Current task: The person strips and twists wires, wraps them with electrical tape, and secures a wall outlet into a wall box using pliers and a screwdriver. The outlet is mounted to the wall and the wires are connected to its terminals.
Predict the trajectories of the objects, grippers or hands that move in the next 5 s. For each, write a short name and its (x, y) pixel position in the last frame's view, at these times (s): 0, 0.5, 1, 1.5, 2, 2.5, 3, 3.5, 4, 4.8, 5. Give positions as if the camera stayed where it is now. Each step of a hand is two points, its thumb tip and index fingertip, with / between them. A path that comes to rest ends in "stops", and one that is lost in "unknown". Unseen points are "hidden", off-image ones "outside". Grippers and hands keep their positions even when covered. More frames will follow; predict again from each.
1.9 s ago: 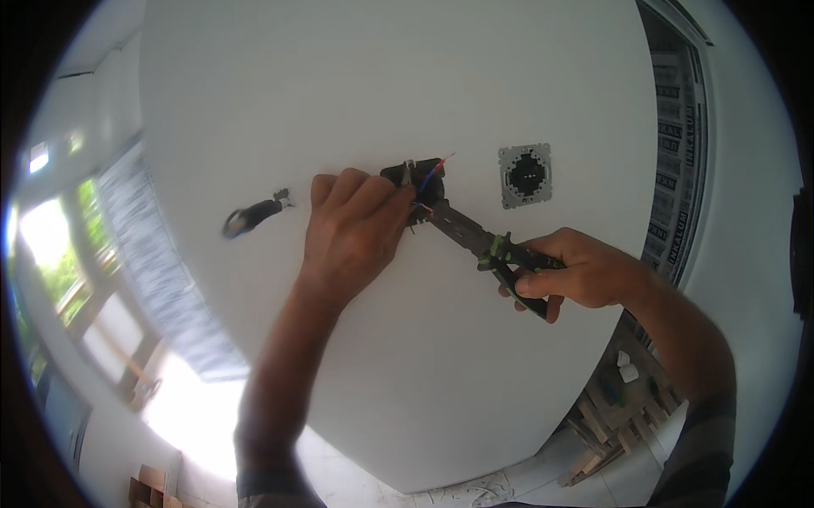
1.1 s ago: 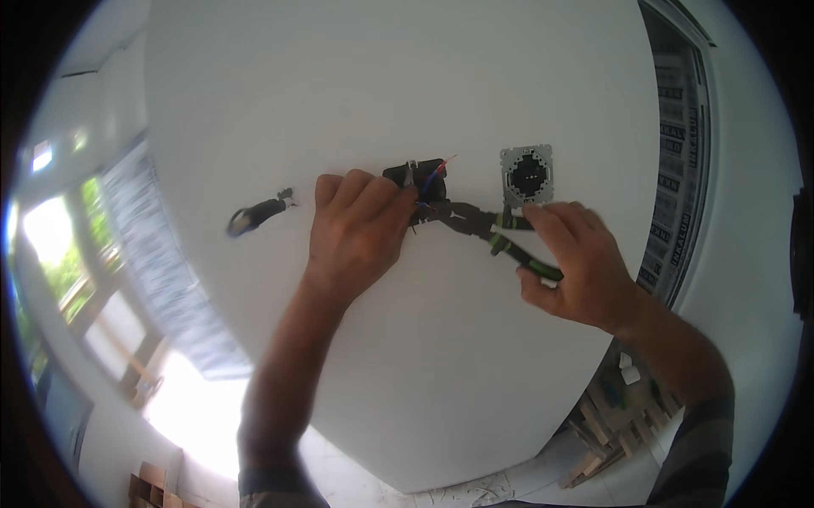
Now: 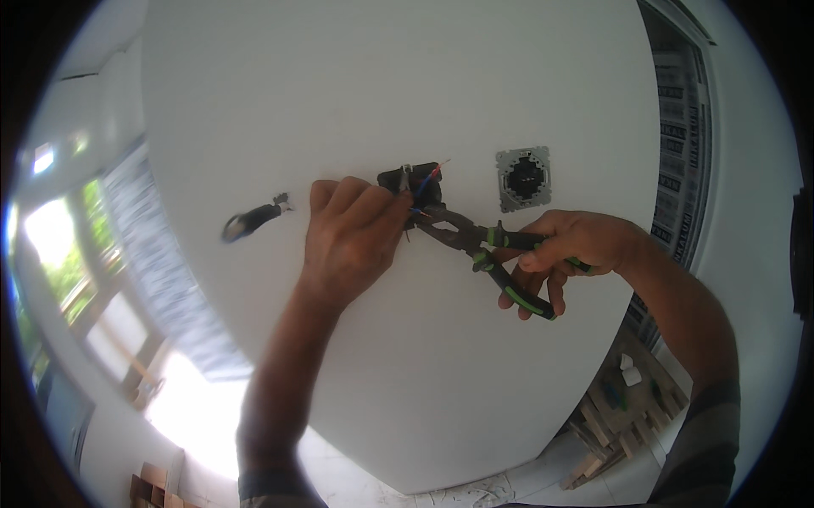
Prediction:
green and black pliers: (485, 245) (487, 240) (485, 250) (480, 246) (484, 237) (483, 249) (488, 237) (490, 237) (487, 241) (492, 218) (492, 222)
right hand: (519, 262)/(498, 272) (516, 256)/(502, 269) (514, 267)/(486, 286) (505, 272)/(489, 257) (510, 263)/(497, 247) (500, 282)/(494, 279) (518, 277)/(524, 231) (524, 253)/(513, 263) (518, 290)/(510, 236) (529, 250)/(530, 244) (523, 252)/(519, 238)

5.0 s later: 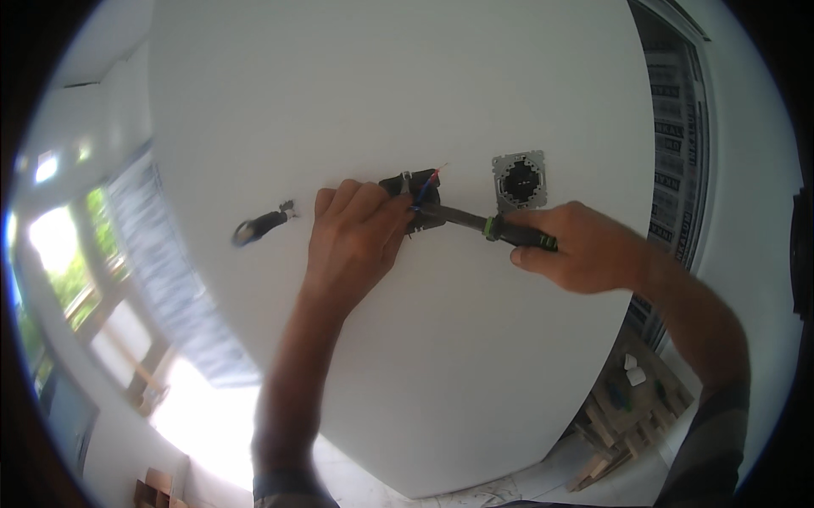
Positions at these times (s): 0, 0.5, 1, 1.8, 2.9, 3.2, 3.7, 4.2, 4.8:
green and black pliers: (490, 227) (481, 234) (489, 247) (505, 324) (483, 228) (486, 226) (480, 227) (524, 177) (482, 242)
left hand: (400, 212)/(404, 202) (408, 200)/(406, 195) (408, 207)/(409, 200) (414, 214)/(410, 211) (418, 214)/(413, 208) (418, 214)/(412, 209) (411, 211)/(408, 204) (408, 209)/(407, 205) (406, 199)/(404, 199)
right hand: (522, 256)/(518, 242) (489, 274)/(492, 240) (492, 283)/(485, 276) (519, 346)/(494, 334) (498, 264)/(492, 227) (491, 253)/(505, 234) (482, 256)/(500, 248) (514, 212)/(528, 191) (493, 280)/(494, 244)

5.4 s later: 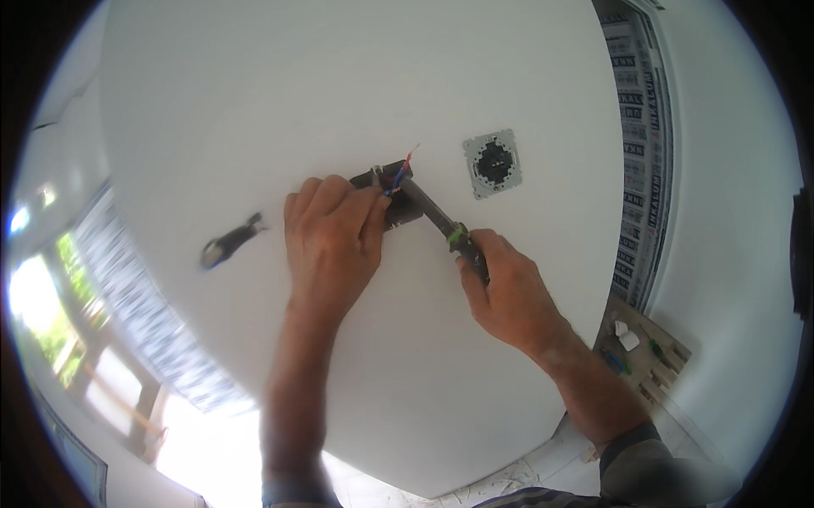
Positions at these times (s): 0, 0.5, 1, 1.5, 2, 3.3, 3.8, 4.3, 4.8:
green and black pliers: (457, 236) (433, 257) (462, 250) (450, 245) (456, 243) (422, 263) (408, 270) (391, 283) (432, 341)
blue wires with stripped ends: (392, 192) (383, 200) (393, 200) (397, 195) (397, 189) (371, 203) (364, 207) (366, 204) (356, 206)
left hand: (375, 200)/(375, 195) (367, 210)/(372, 196) (375, 206)/(376, 200) (383, 203)/(380, 201) (384, 202)/(377, 209) (354, 215)/(360, 199) (337, 226)/(353, 205) (341, 223)/(358, 202) (343, 212)/(339, 201)
right hand: (465, 266)/(470, 248) (445, 285)/(428, 306) (465, 293)/(467, 259) (451, 279)/(472, 238) (462, 275)/(473, 252) (450, 289)/(396, 301) (423, 291)/(385, 304) (394, 307)/(375, 313) (454, 367)/(412, 368)

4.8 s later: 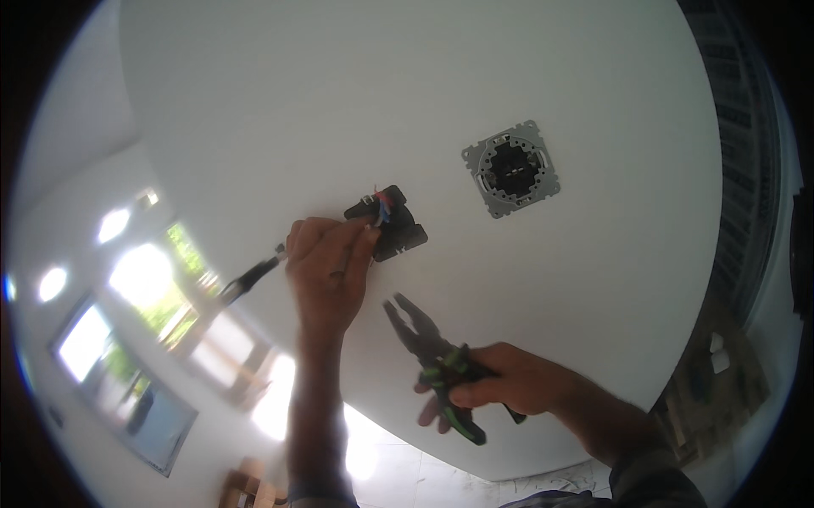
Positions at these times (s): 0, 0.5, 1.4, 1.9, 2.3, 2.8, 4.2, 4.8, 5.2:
green and black pliers: (444, 363) (538, 393) (561, 396) (588, 400) (634, 427) (704, 419) hidden hidden hidden
blue wires with stripped ends: (379, 222) (388, 213) (395, 200) (381, 200) hidden hidden (381, 211) stops
left hand: (366, 230)/(361, 219) (368, 232)/(358, 222) (370, 217)/(358, 222) (345, 228)/(341, 223) unknown
right hand: (451, 396)/(422, 384) (535, 419)/(515, 412) (556, 417)/(545, 414) (576, 424)/(566, 417) (607, 450)/(601, 454) (691, 429)/(694, 432) (689, 396)/(696, 394) (672, 404)/(678, 399) (646, 418)/(648, 412)

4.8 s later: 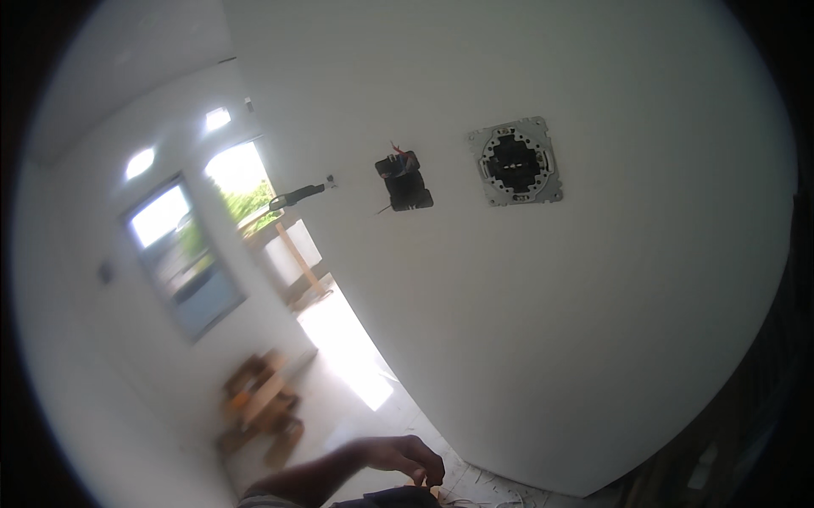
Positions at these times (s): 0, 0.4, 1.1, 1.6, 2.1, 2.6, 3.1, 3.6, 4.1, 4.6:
black electrical tape roll: hidden hidden hidden (389, 424) (406, 468) (409, 482) (419, 492) outside outside outside
left hand: (423, 480)/(435, 485) (391, 486)/(404, 490) (303, 474)/(326, 473) (381, 419)/(383, 418) (390, 467)/(404, 465) (399, 471)/(409, 474) (405, 485)/(418, 486) outside outside outside
right hand: (639, 487)/(648, 487) (609, 485)/(616, 480) (537, 507)/(541, 504) (373, 452)/(388, 429) (401, 480)/(411, 469) (402, 490)/(411, 480) (410, 501)/(427, 497) outside outside outside

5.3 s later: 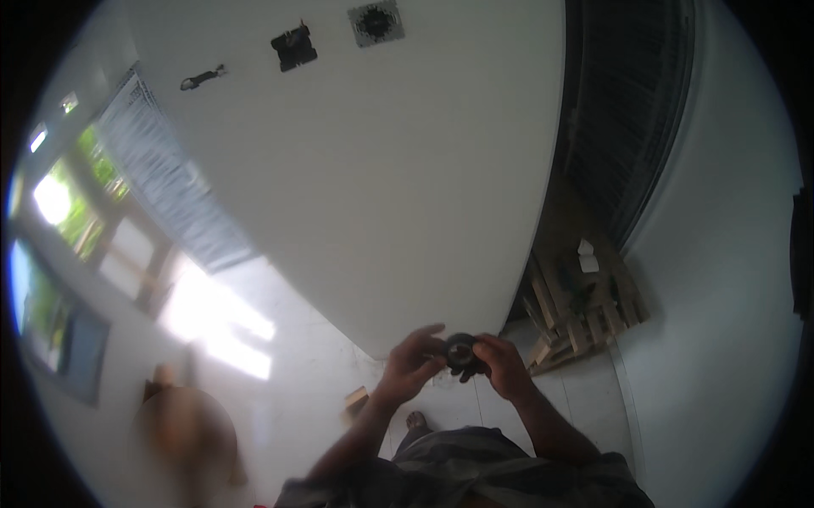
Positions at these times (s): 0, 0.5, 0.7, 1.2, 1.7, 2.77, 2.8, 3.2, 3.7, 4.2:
black electrical tape roll: (460, 352) (454, 318) (448, 311) (391, 163) (355, 52) (355, 49) (357, 51) (372, 52) (364, 49) (333, 32)
left hand: (443, 357)/(440, 329) (429, 324)/(427, 310) (421, 312)/(418, 305) (308, 162)/(311, 148) (296, 50)/(297, 35) (294, 60)/(292, 46) (294, 62)/(292, 48) (303, 62)/(303, 55) (298, 59)/(294, 54) (292, 32)/(292, 16)
right hand: (475, 347)/(460, 348) (443, 345)/(453, 313) (440, 339)/(449, 319) (386, 194)/(396, 179) (348, 76)/(356, 65) (345, 68)/(356, 55) (347, 71)/(357, 58) (360, 75)/(371, 62) (350, 73)/(360, 59) (322, 57)/(329, 41)

